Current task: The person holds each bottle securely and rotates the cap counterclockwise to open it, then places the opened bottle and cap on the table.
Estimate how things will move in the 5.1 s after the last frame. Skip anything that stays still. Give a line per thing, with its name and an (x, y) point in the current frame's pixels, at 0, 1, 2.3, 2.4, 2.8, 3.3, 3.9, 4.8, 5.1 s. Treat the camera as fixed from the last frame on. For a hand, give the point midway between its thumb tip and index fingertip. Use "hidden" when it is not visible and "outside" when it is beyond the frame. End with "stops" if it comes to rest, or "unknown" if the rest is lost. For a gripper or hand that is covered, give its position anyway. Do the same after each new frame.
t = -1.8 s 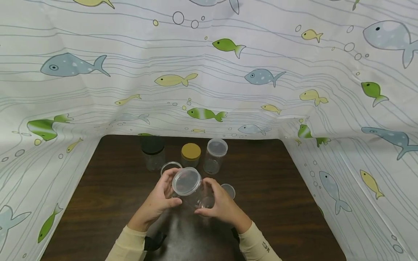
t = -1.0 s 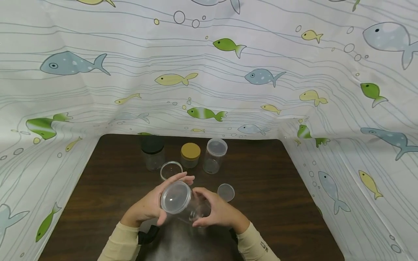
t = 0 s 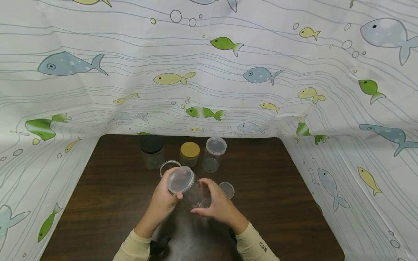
slim clear plastic jar: (193, 192) (189, 203) (193, 191) (194, 191) (194, 191) (190, 203) (191, 199) (193, 191) (198, 186)
small translucent lid: (180, 180) (175, 192) (181, 177) (182, 177) (180, 177) (176, 191) (178, 187) (167, 176) (156, 174)
left hand: (178, 182) (169, 187) (181, 177) (182, 176) (181, 178) (167, 185) (180, 188) (170, 176) (160, 174)
right hand: (191, 198) (187, 206) (190, 197) (191, 197) (191, 197) (188, 206) (189, 204) (190, 198) (197, 193)

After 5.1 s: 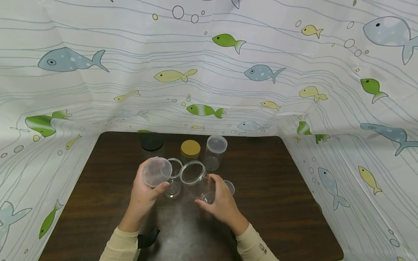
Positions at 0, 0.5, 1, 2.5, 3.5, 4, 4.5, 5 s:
slim clear plastic jar: (199, 184) (211, 179) (217, 176) (238, 164) (244, 163) stops
small translucent lid: (157, 172) (144, 172) (133, 173) (137, 172) (137, 174) (138, 174) (141, 176) (142, 179)
left hand: (161, 172) (144, 169) (130, 172) (132, 171) (130, 173) (133, 173) (136, 175) (137, 178)
right hand: (198, 191) (209, 182) (215, 179) (234, 168) (242, 167) (241, 166) (241, 169) (229, 176)

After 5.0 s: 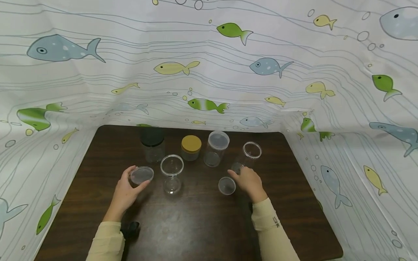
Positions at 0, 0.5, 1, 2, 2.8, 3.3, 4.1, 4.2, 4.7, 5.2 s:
small translucent lid: (142, 175) (146, 179) (147, 183) (148, 186) stops
wide clear plastic jar: (216, 152) (216, 152) (216, 152) (215, 151) (214, 151) (215, 153) (213, 157) (211, 159) (204, 165) (194, 174)
large translucent lid: (219, 140) (219, 140) (219, 140) (219, 140) (218, 139) (219, 141) (213, 144) (209, 146) (197, 156) (182, 168)
left hand: (136, 175) (139, 178) (141, 181) (143, 188) (143, 189) (140, 186) (136, 172) (139, 170) (158, 168) (174, 171)
right hand: (230, 174) (222, 159) (219, 155) (215, 148) (213, 148) (214, 149) (211, 155) (209, 156) (201, 164) (191, 174)

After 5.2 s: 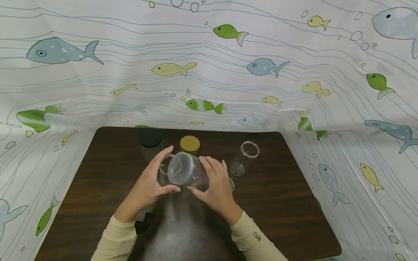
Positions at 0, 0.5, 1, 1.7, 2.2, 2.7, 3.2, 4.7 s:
wide clear plastic jar: (193, 173) (189, 180) (188, 181) (188, 181) (188, 184) (186, 181) (185, 183) (186, 187)
large translucent lid: (180, 168) (174, 175) (174, 176) (172, 176) (172, 179) (172, 176) (168, 178) (170, 181)
left hand: (172, 171) (176, 175) (176, 178) (174, 177) (174, 179) (173, 176) (170, 178) (172, 182)
right hand: (189, 174) (186, 181) (184, 182) (187, 184) (188, 189) (187, 186) (186, 187) (184, 191)

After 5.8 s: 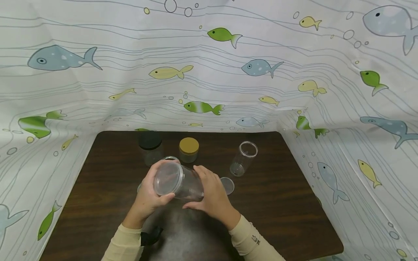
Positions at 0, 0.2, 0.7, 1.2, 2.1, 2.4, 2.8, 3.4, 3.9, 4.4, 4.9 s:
wide clear plastic jar: (184, 183) (187, 185) (185, 189) (182, 183) (183, 189) (182, 185) (181, 186) (187, 197) (188, 190) (188, 186) (188, 186)
large translucent lid: (168, 178) (166, 180) (164, 181) (165, 177) (169, 185) (171, 182) (169, 182) (172, 188) (174, 185) stops
left hand: (169, 179) (168, 181) (167, 181) (166, 178) (170, 186) (171, 183) (170, 183) (173, 189) (173, 186) stops
right hand: (185, 189) (188, 192) (186, 195) (185, 189) (179, 193) (180, 189) (180, 191) (184, 197) (185, 193) (188, 190) (188, 190)

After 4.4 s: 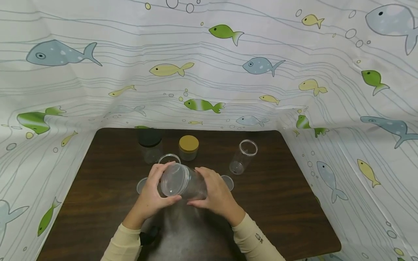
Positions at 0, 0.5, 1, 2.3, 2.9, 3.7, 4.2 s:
wide clear plastic jar: (187, 184) (188, 184) (188, 185) (193, 181) (194, 181) (210, 167) (218, 160)
large translucent lid: (174, 180) (173, 180) (173, 180) (163, 181) (154, 179) (144, 176) (131, 175)
left hand: (173, 181) (173, 182) (169, 179) (166, 183) (153, 178) (136, 184) (127, 184)
right hand: (187, 188) (187, 188) (188, 188) (191, 187) (192, 187) (208, 167) (216, 160)

